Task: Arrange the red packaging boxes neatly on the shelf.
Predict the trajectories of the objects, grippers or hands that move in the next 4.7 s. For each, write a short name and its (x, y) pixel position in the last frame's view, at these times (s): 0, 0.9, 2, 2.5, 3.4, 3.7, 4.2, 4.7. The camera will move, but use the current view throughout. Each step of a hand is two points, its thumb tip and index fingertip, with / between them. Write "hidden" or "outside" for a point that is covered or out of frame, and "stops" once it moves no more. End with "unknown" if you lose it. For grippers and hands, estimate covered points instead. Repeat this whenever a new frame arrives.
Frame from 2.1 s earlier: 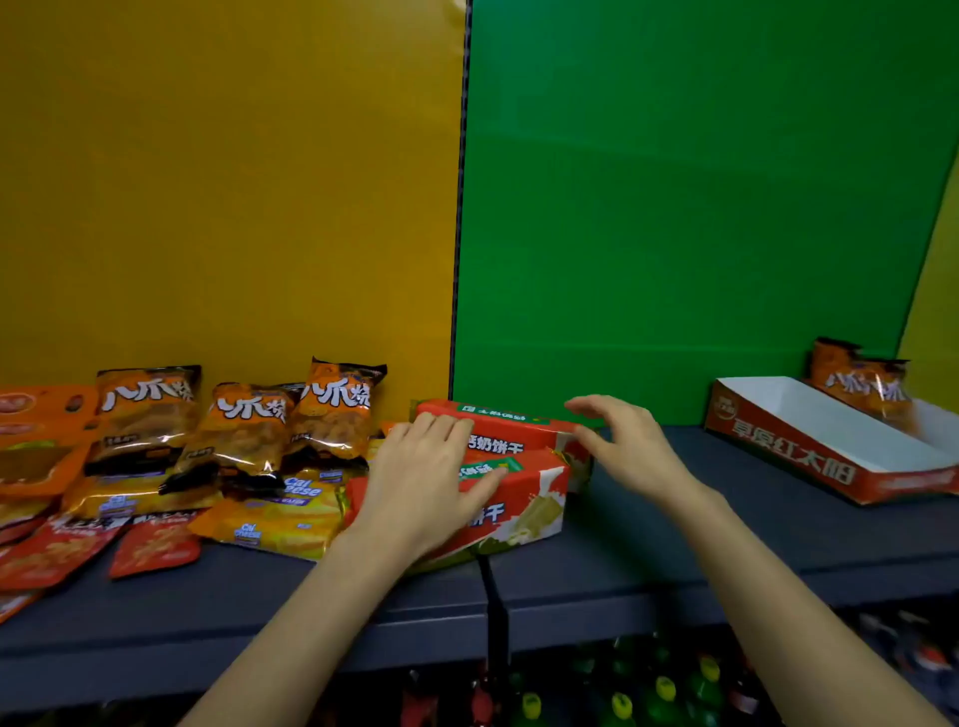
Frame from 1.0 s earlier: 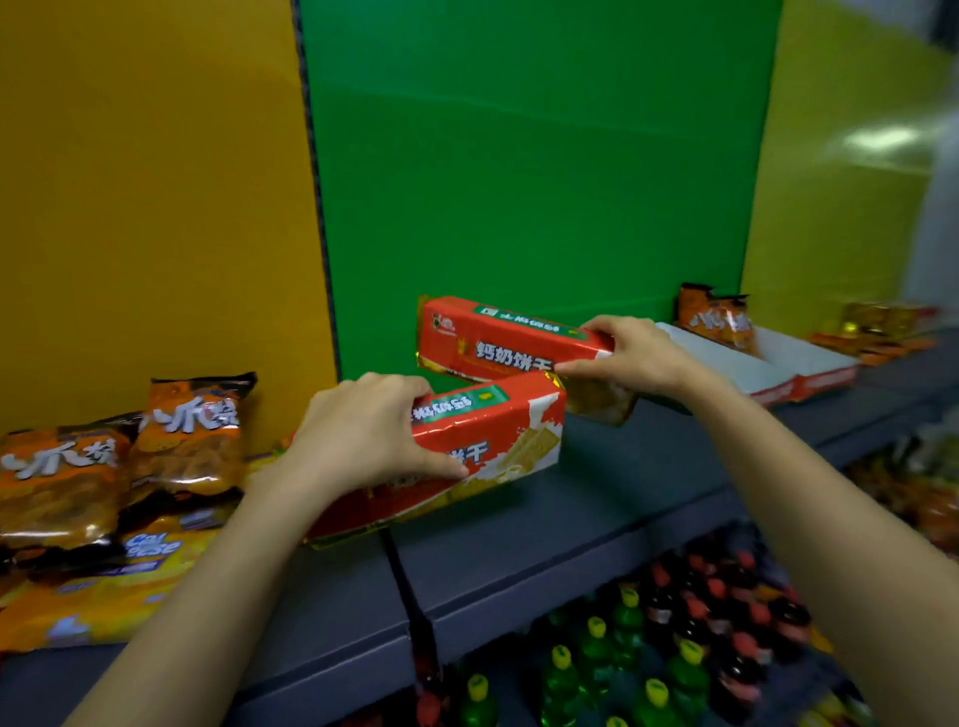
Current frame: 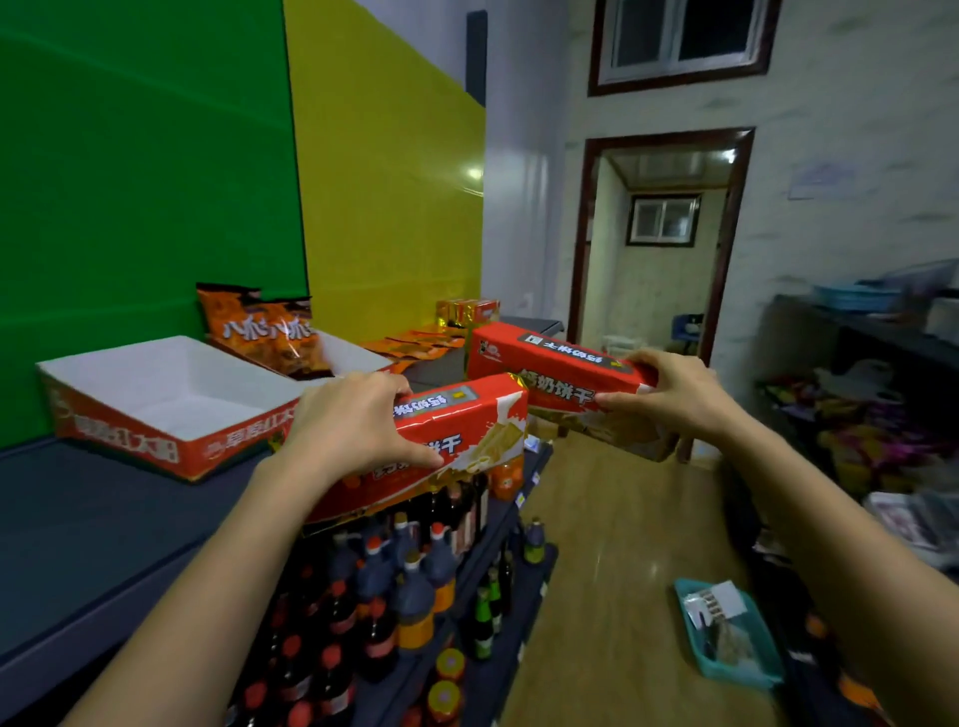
red biscuit box: (420, 447) (526, 330) (532, 302) (511, 308) (511, 297) (503, 302) stops
red biscuit box: (569, 390) (608, 316) (581, 283) (557, 280) (526, 308) (517, 314) stops
left hand: (455, 455)/(415, 385) (541, 336)/(517, 311) (535, 306)/(516, 293) (513, 311)/(494, 304) (512, 296)/(481, 311) (488, 306)/(476, 311) (481, 306)/(470, 317) (492, 292)/(479, 299)
right hand: (592, 397)/(611, 361) (619, 323)/(632, 309) (586, 290)/(587, 278) (563, 284)/(557, 276) (536, 298)/(514, 285) (527, 298)/(512, 297) (537, 292)/(514, 297) (520, 295)/(505, 298)

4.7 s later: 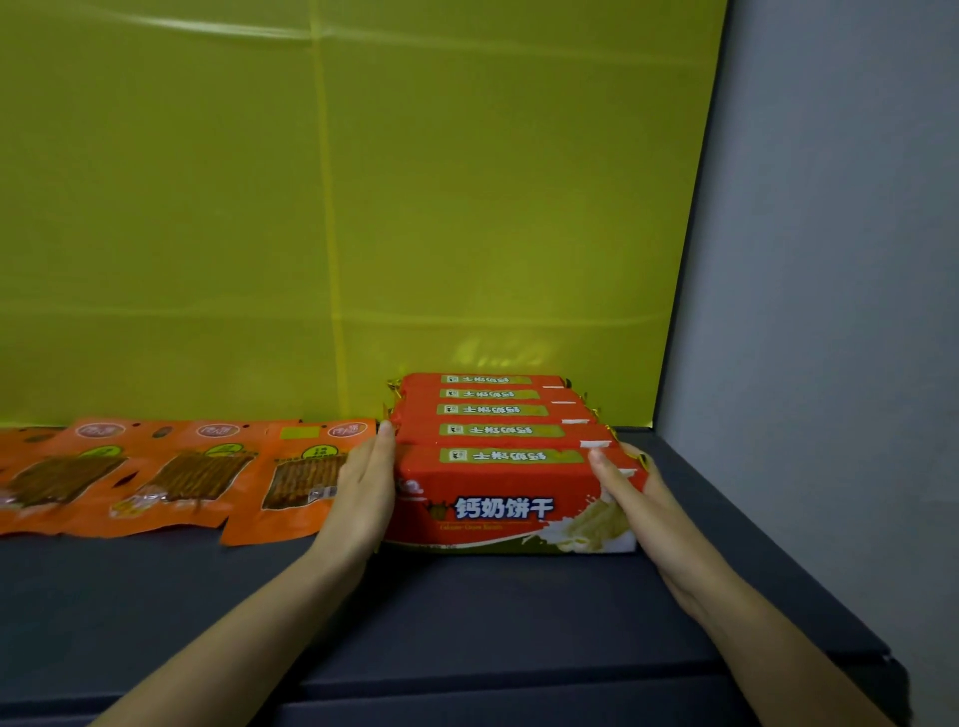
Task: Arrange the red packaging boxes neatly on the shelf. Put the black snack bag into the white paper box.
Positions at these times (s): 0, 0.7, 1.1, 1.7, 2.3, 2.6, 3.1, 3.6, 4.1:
red biscuit box: (502, 433) (488, 464) stops
left hand: (388, 409)/(407, 413) (351, 432)/(347, 422) outside unknown
right hand: (596, 450)/(594, 436) (573, 417)/(583, 373) (91, 562)/(77, 519) unknown

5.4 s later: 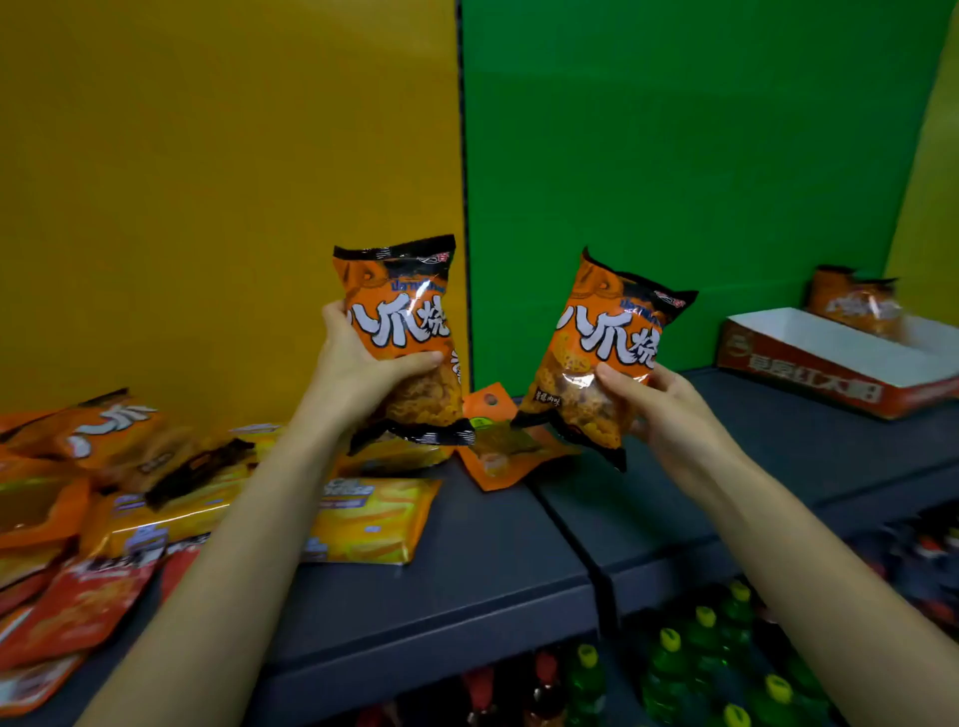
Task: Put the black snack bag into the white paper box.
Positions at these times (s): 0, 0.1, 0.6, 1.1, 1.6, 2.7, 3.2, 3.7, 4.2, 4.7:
orange and black snack bag: (604, 357) (663, 362) outside outside outside (922, 302) (895, 319) (919, 315) stops
orange and black snack bag: (405, 345) (468, 343) (816, 359) outside (937, 277) (878, 320) (871, 321) (872, 311) stops
left hand: (443, 352)/(368, 297) (509, 352)/(440, 305) (873, 356)/(787, 322) outside/(944, 292) outside/(918, 260) (913, 319)/(854, 304) (889, 321)/(852, 306) (901, 307)/(875, 301) (887, 379)/(863, 382) (924, 647)/(875, 670)
right hand: (593, 371)/(593, 358) (654, 376)/(649, 362) outside outside outside (948, 308)/(927, 287) (913, 324)/(907, 303) (944, 308)/(951, 304) (943, 362)/(911, 355) (875, 503)/(819, 487)

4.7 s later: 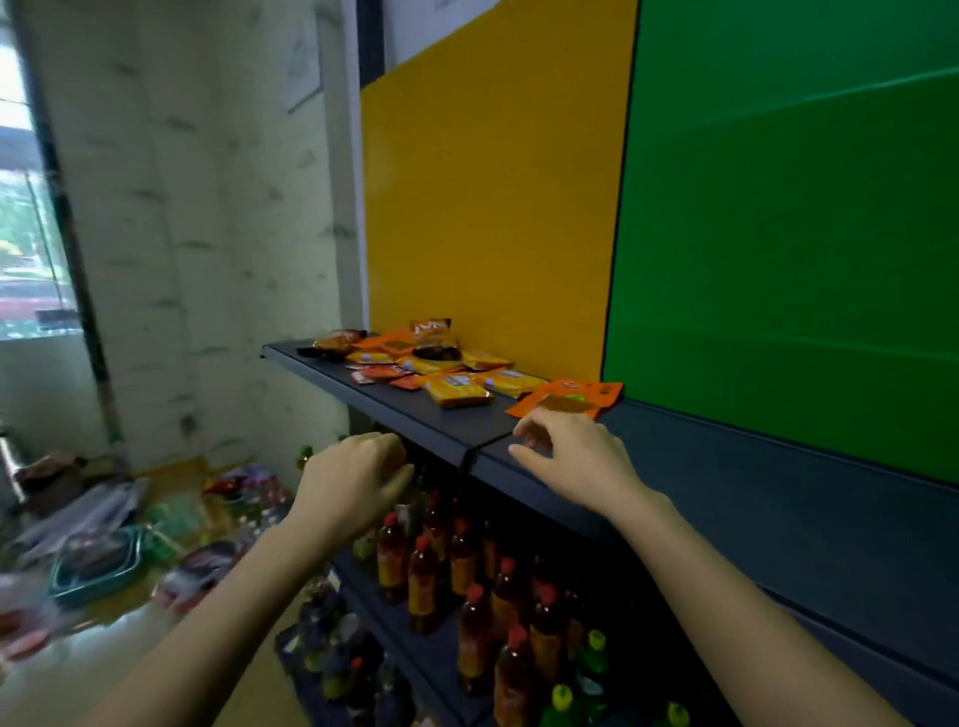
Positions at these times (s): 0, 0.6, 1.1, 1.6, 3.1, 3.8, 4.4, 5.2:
orange and black snack bag: (433, 339) (433, 339) (433, 339) (434, 328) (655, 428) outside hidden outside
orange and black snack bag: (333, 343) (333, 343) (333, 343) (331, 339) (586, 367) outside outside outside
left hand: (419, 453)/(405, 447) (330, 382)/(323, 387) (322, 344)/(316, 344) (331, 330)/(317, 340) (557, 375)/(570, 347) outside outside outside
right hand: (506, 437)/(511, 427) (400, 362)/(405, 359) (417, 330)/(443, 323) (417, 331)/(438, 333) (607, 424)/(683, 417) unknown

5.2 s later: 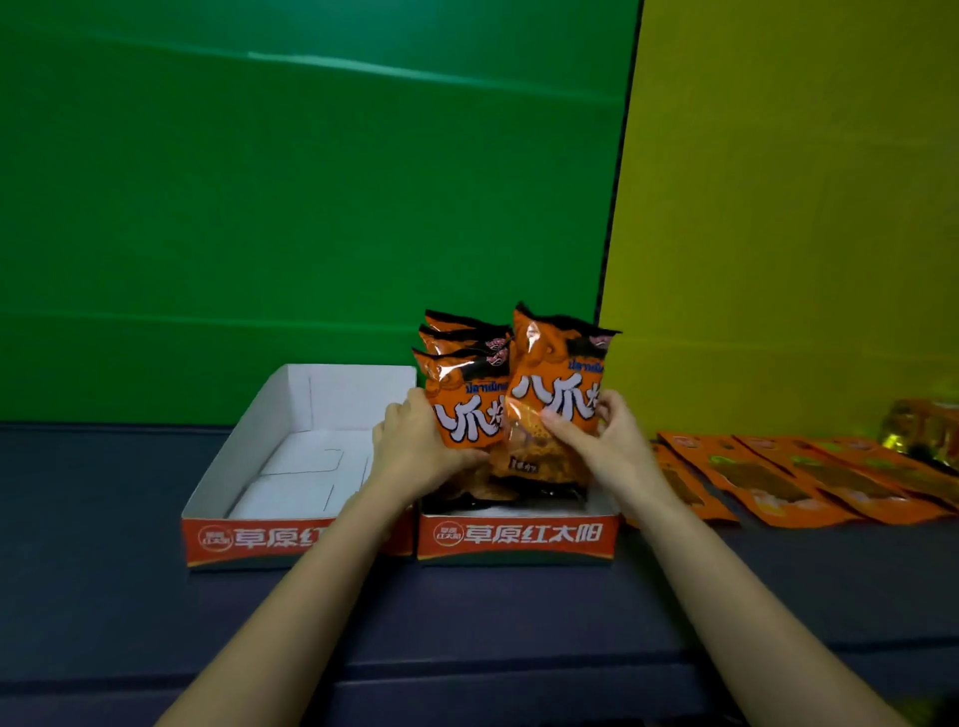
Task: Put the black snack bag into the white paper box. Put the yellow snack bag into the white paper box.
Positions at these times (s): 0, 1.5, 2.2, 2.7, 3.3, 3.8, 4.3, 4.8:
left hand: (488, 446)/(436, 400) outside outside outside outside outside outside outside
right hand: (537, 412)/(585, 382) outside outside outside outside outside outside outside

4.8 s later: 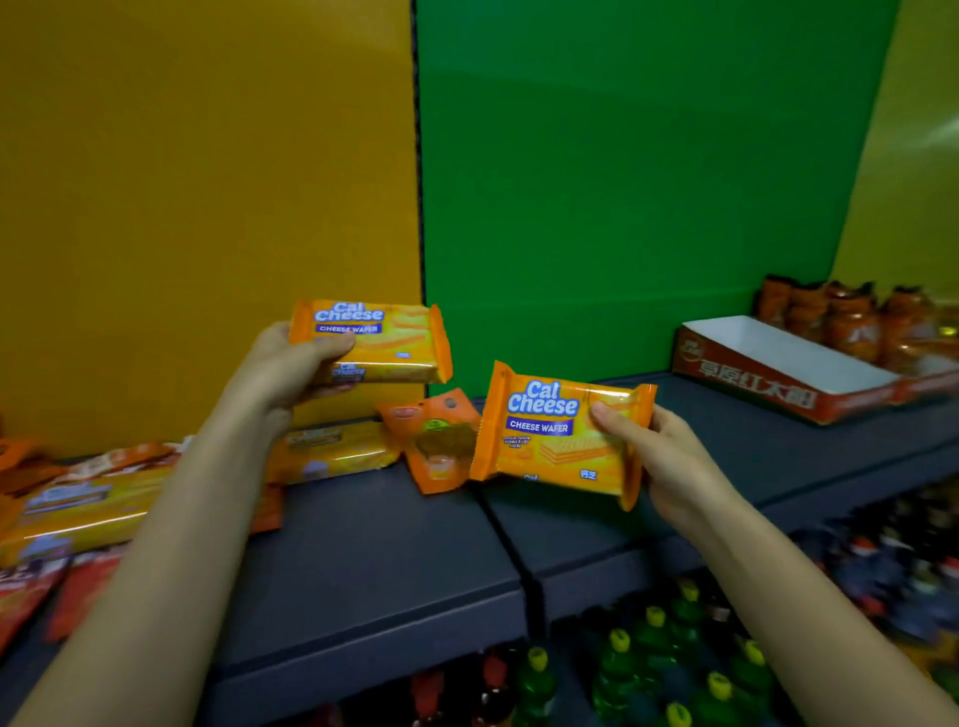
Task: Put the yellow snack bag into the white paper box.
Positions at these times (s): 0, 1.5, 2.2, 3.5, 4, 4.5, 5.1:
yellow cheese wafer pack: (563, 435) (878, 315) (798, 345) (724, 343) (732, 341) (732, 341) hidden
yellow cheese wafer pack: (372, 342) (756, 315) (735, 317) hidden hidden hidden hidden
left hand: (356, 336)/(342, 330) (752, 317)/(743, 308) (718, 331)/(714, 319) (684, 315)/(674, 314) (695, 339)/(681, 339) (667, 410)/(641, 410) (474, 631)/(427, 644)
right hand: (588, 406)/(584, 404) (895, 291)/(905, 286) (804, 329)/(811, 316) (741, 328)/(729, 313) (753, 326)/(732, 316) (724, 394)/(692, 380) (552, 521)/(519, 503)

